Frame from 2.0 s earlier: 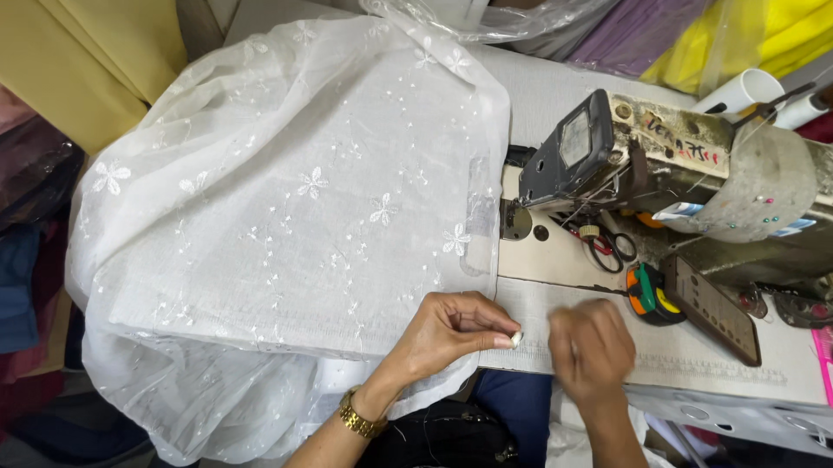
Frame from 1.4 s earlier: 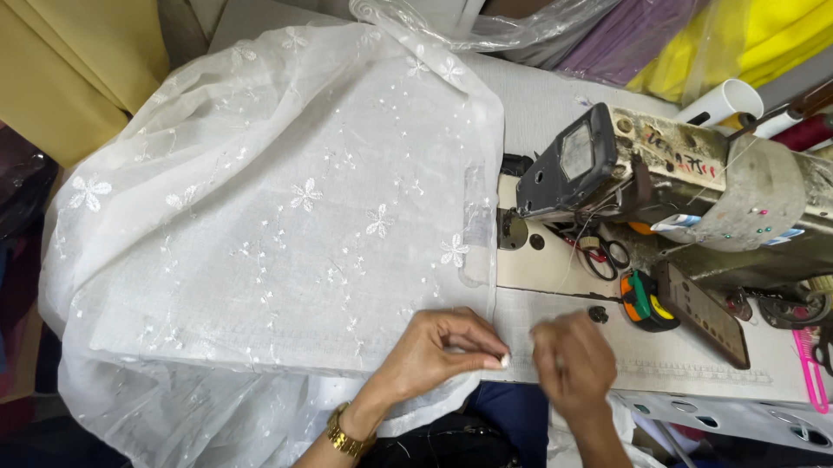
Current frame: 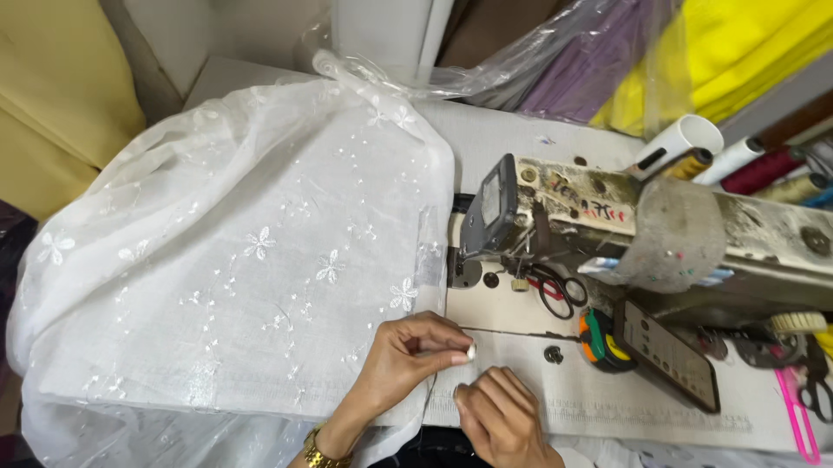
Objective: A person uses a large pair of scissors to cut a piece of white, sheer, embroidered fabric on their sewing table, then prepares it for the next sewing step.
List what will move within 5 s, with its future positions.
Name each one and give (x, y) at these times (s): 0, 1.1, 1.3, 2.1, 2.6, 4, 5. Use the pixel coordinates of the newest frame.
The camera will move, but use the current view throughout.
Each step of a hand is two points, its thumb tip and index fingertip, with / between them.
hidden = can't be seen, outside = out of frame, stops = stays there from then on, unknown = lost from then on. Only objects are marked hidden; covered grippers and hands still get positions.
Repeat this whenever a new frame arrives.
small bobbin of white thread: (471, 351) (402, 371) (427, 365) (472, 376) (441, 353) (441, 367) (423, 360)
left hand: (468, 364)/(469, 347) (397, 368)/(399, 353) (427, 378)/(427, 362) (470, 381)/(471, 362) (439, 364)/(441, 347) (440, 375)/(442, 356) (423, 368)/(427, 351)
right hand: (468, 388)/(470, 394) (420, 345)/(420, 351) (419, 422)/(426, 426) (496, 378)/(487, 377) (446, 381)/(450, 383) (465, 365)/(466, 374) (465, 365)/(464, 368)

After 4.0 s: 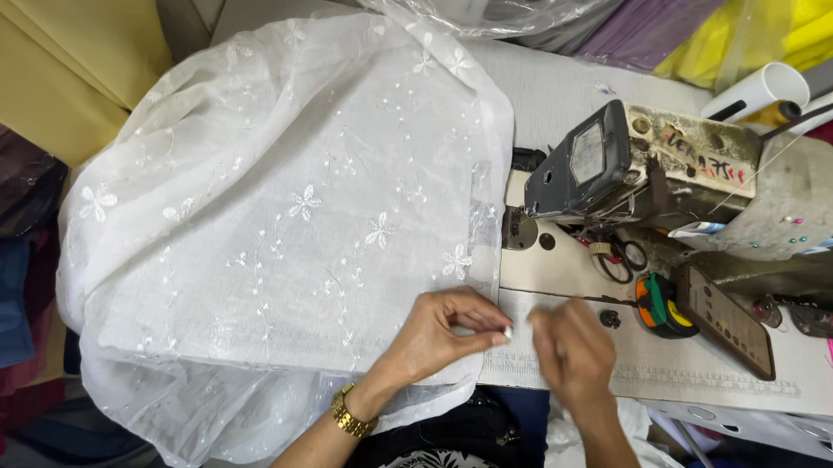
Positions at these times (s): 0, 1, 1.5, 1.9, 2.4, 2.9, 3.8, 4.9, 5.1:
small bobbin of white thread: (508, 333) (493, 326) (505, 319) (504, 307) (511, 319) (506, 326) (508, 330) (499, 316) (498, 317)
left hand: (507, 341)/(509, 322) (494, 334)/(497, 317) (502, 326)/(502, 309) (506, 322)/(506, 304) (509, 330)/(510, 313) (501, 331)/(503, 312) (501, 334)/(503, 316) (496, 323)/(498, 306) (496, 323)/(499, 305)
right hand: (527, 331)/(526, 340) (514, 330)/(513, 333) (517, 304)/(521, 321) (506, 345)/(500, 348) (509, 316)/(506, 317) (518, 314)/(515, 321) (518, 313)/(514, 322) (501, 340)/(498, 343) (501, 358)/(504, 356)

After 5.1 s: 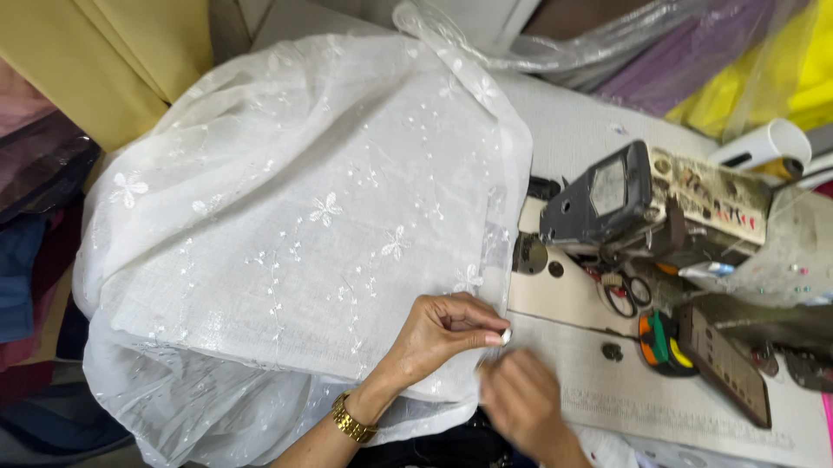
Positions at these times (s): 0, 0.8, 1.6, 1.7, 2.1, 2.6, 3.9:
right hand: (504, 376)/(505, 375) (505, 329)/(506, 343) (525, 326)/(523, 333) (495, 364)/(495, 366) (530, 356)/(524, 352) (506, 355)/(503, 362) (515, 328)/(518, 347)

